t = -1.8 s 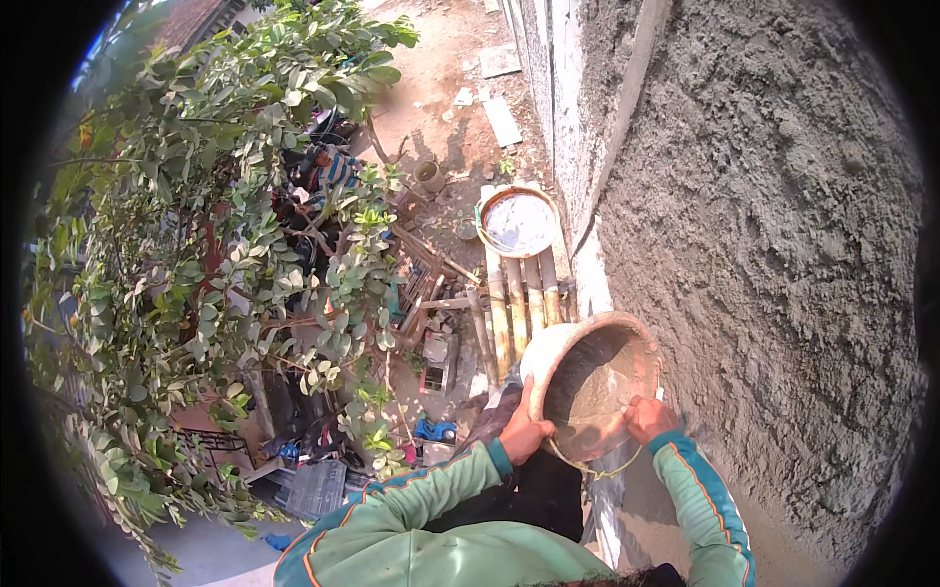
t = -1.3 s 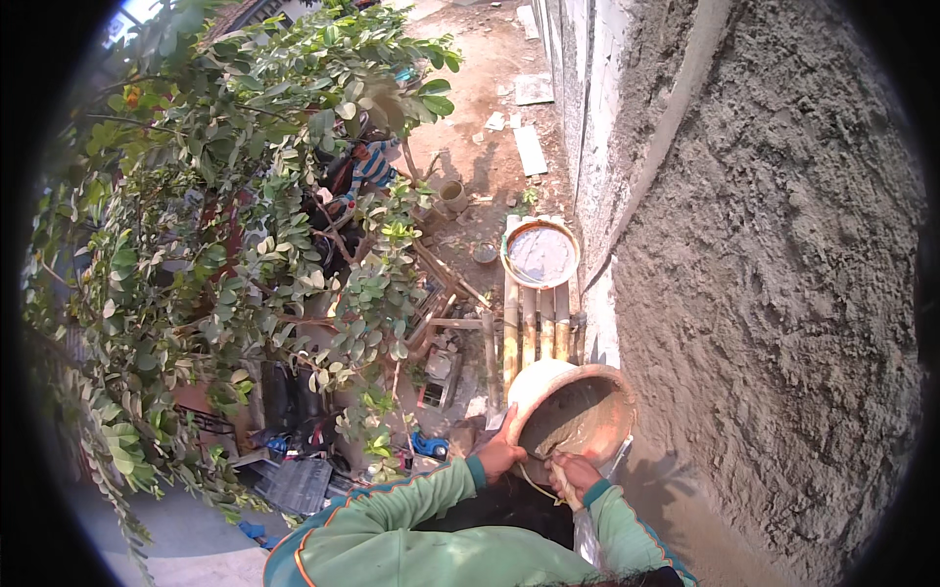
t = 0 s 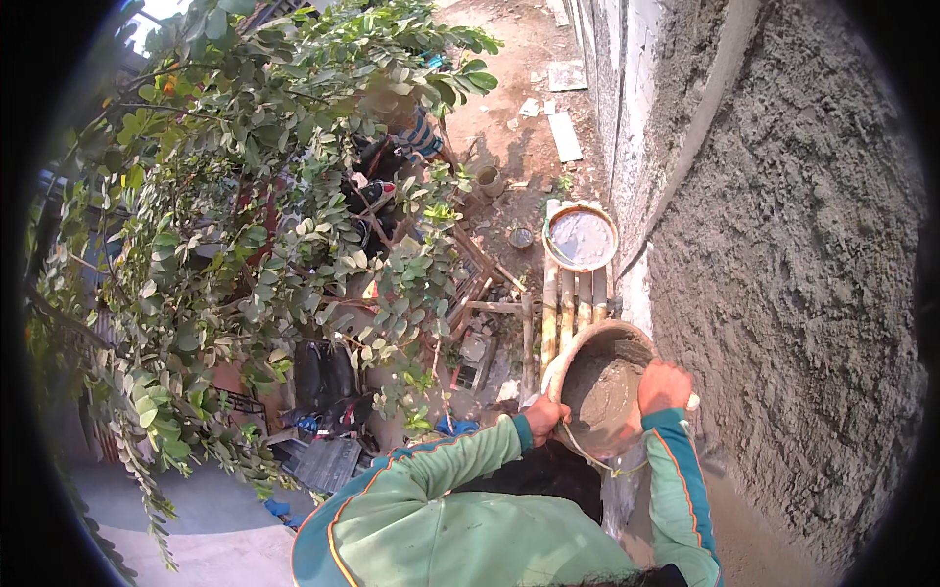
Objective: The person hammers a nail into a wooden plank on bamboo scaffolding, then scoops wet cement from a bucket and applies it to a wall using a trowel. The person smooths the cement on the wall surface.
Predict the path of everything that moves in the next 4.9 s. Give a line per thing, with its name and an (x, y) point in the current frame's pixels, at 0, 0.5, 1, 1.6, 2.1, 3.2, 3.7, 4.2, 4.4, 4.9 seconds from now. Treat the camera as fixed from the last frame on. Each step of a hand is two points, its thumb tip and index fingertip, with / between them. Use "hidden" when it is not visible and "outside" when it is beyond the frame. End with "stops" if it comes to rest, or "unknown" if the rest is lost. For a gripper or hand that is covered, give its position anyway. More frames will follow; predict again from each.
cement bucket with yellow-green handle: (604, 389) (630, 387) (600, 384) (615, 396) (634, 410) (593, 341) (549, 293) (652, 299) (666, 297) (605, 302)
wooden-handled trowel: (640, 367) (654, 408) (609, 402) (605, 404) (611, 421) (653, 276) hidden (659, 328) (656, 332) (670, 208)
left hand: (570, 416)/(571, 403) (587, 413)/(580, 361) (560, 414)/(564, 401) (568, 420)/(573, 397) (587, 425)/(604, 391) (555, 367)/(553, 362) (521, 322)/(510, 304) (606, 319)/(604, 262) (616, 315)/(621, 266) (562, 320)/(562, 294)
right hand: (638, 389)/(646, 388) (665, 401)/(670, 402) (629, 417)/(634, 423) (617, 420)/(623, 420) (611, 452)/(622, 443) (696, 328)/(714, 303) unknown

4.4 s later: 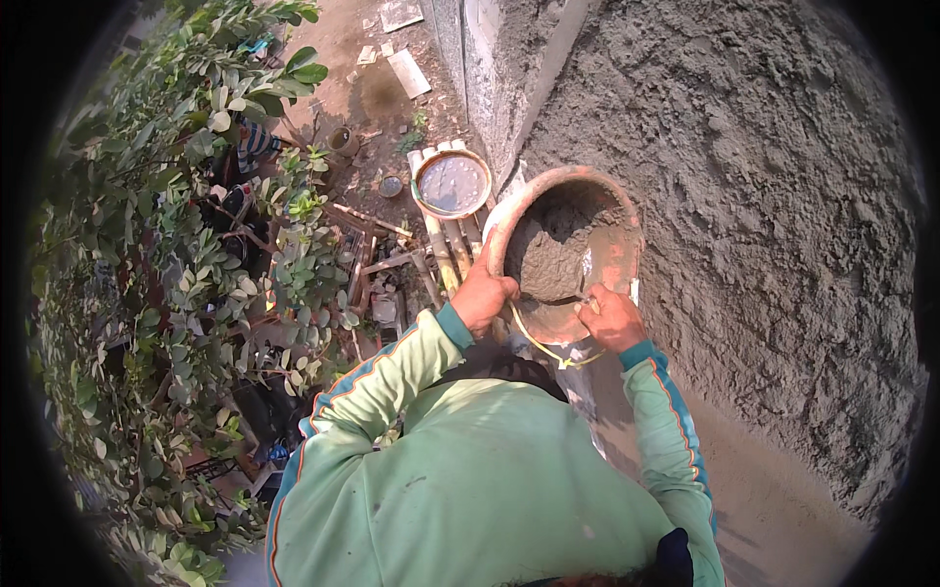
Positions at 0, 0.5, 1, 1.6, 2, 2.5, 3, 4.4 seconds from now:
cement bucket with yellow-green handle: (564, 254) (502, 265) (444, 266) (579, 262) (532, 241) (466, 248) (528, 250) (452, 245)
wooden-handled trowel: (562, 282) (560, 211) hidden (557, 292) (580, 242) hidden (610, 241) hidden
left hand: (519, 289)/(509, 233) (466, 298)/(456, 269) (430, 307)/(405, 280) (526, 300)/(511, 232) (490, 290)/(483, 264) (442, 298)/(422, 268) (500, 282)/(470, 231) (425, 302)/(412, 289)
right hand: (581, 308)/(590, 299) (625, 254)/(631, 234) unknown

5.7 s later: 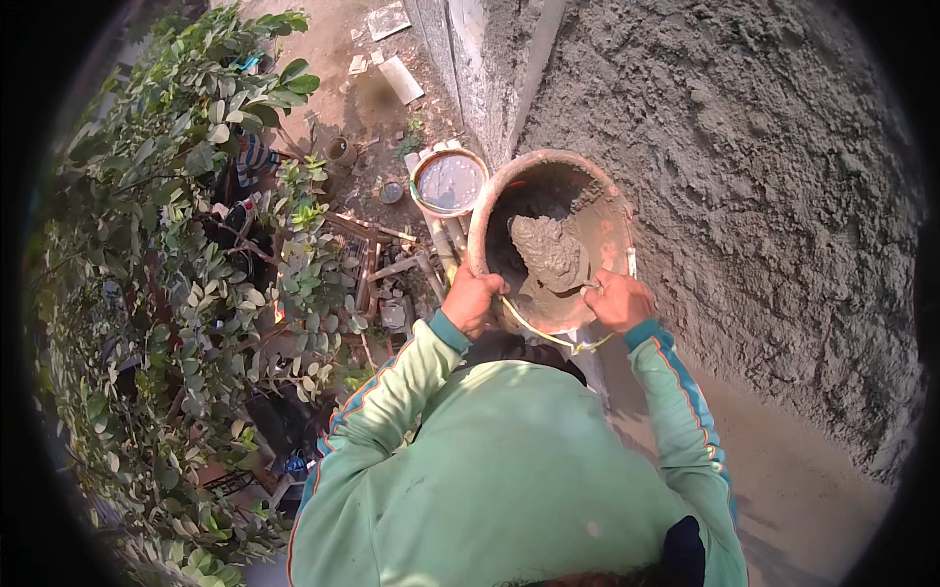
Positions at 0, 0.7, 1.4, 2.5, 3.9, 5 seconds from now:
cement bucket with yellow-green handle: (552, 241) (474, 253) (599, 260) (478, 243) (587, 253) (439, 259)
wooden-handled trowel: (562, 264) (853, 71) (602, 266) hidden (562, 267) (903, 207)
left hand: (502, 284)/(500, 259) (440, 297)/(426, 272) (538, 303)/(542, 224) (444, 289)/(430, 261) (529, 296)/(529, 226) (425, 299)/(402, 272)
right hand: (584, 295)/(594, 284) (862, 111)/(852, 130) (614, 292)/(619, 288) unknown

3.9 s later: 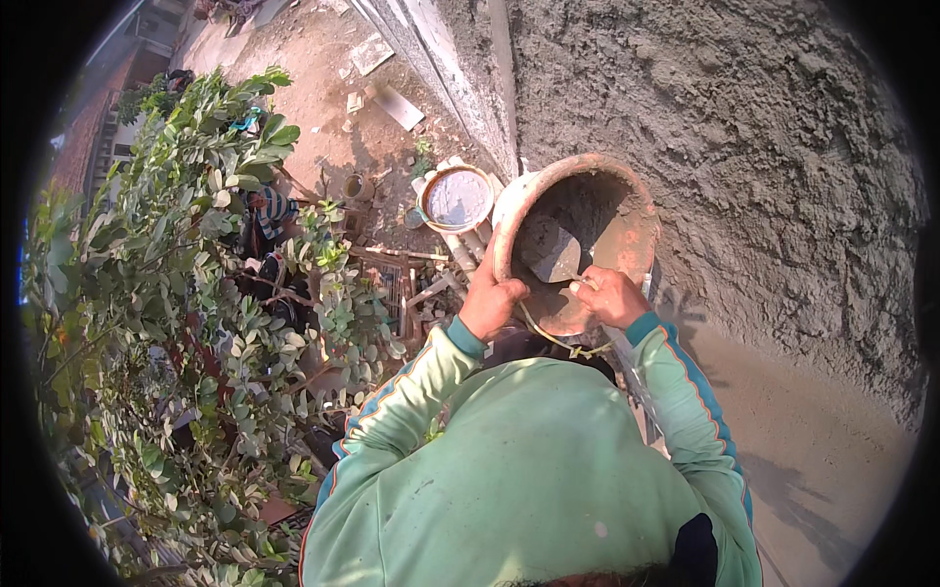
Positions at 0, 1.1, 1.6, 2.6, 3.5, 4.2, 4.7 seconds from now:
cement bucket with yellow-green handle: (574, 242) (445, 274) (563, 226) (568, 223) (432, 257) (482, 231) (543, 201)
wooden-handled trowel: (560, 260) hidden (604, 207) (549, 249) (173, 187) (595, 212) (577, 186)
left hand: (523, 296)/(512, 227) (437, 314)/(414, 292) (505, 267)/(504, 229) (519, 274)/(514, 234) (427, 312)/(403, 296) (455, 275)/(439, 244) (492, 247)/(491, 212)
right hand: (578, 290)/(586, 285) (877, 119)/(860, 141) (604, 245)/(614, 240) (570, 280)/(575, 294) (208, 107)/(298, 54) (609, 262)/(619, 256) (585, 223)/(590, 214)

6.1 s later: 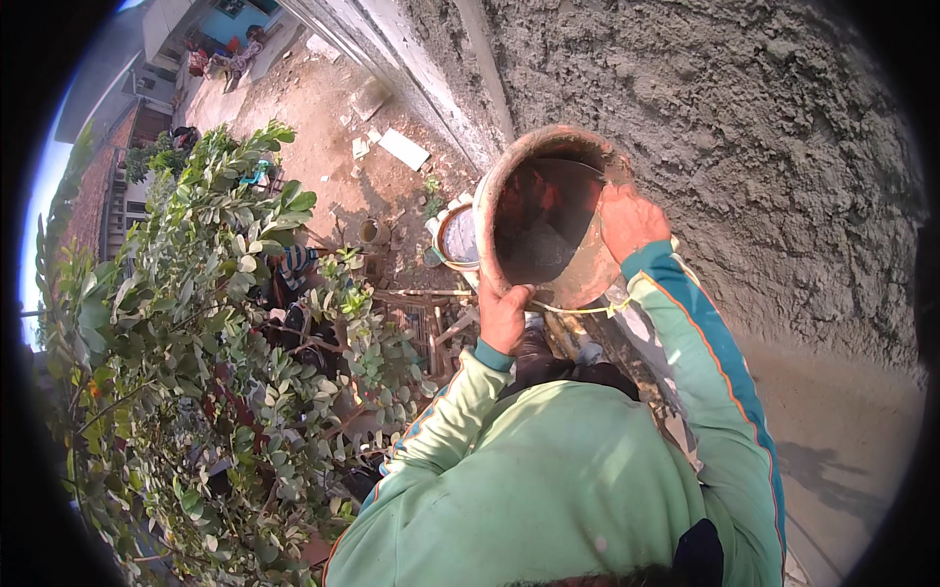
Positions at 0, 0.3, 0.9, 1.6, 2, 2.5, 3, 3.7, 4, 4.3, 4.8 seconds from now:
cement bucket with yellow-green handle: (555, 219) (558, 218) (544, 236) (483, 286) (457, 299) (543, 240) (591, 250) (606, 236) (614, 247) (553, 231) (477, 272)
wooden-handled trowel: (592, 176) (588, 215) (563, 262) (328, 365) hidden (621, 272) (611, 242) (606, 241) (571, 261) (559, 257) (403, 340)
left hand: (530, 284)/(512, 245) (521, 301)/(494, 236) (519, 298)/(513, 280) (467, 330)/(440, 310) (452, 346)/(442, 336) (502, 286)/(496, 263) (530, 297)/(520, 255) (534, 318)/(493, 243) (540, 312)/(533, 269) (528, 301)/(513, 273) (480, 321)/(457, 305)
right hand: (609, 228)/(610, 223) (615, 231)/(627, 237) (586, 298)/(593, 288) (413, 350)/(413, 291) unknown

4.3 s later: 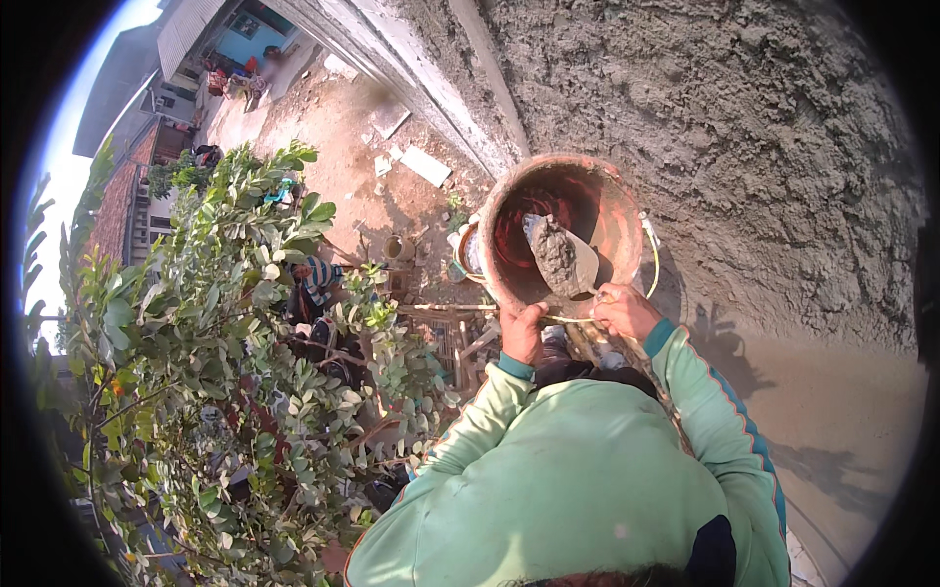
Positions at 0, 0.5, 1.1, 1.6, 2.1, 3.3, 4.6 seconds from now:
cement bucket with yellow-green handle: (560, 238) (491, 281) (471, 310) (538, 258) (568, 257) (303, 126) hidden
wooden-handled trowel: (568, 264) (416, 333) (856, 219) (581, 239) (592, 274) (577, 244) outside
left hand: (540, 308)/(526, 282) (497, 330)/(475, 316) (480, 351)/(468, 341) (517, 316)/(511, 294) (542, 325)/(507, 271) (522, 352)/(511, 351) (493, 391)/(484, 389)
right hand: (590, 317)/(589, 306) (502, 335)/(500, 291) (837, 276)/(826, 260) (613, 284)/(619, 268) (601, 291)/(611, 287) (591, 277)/(603, 269) outside

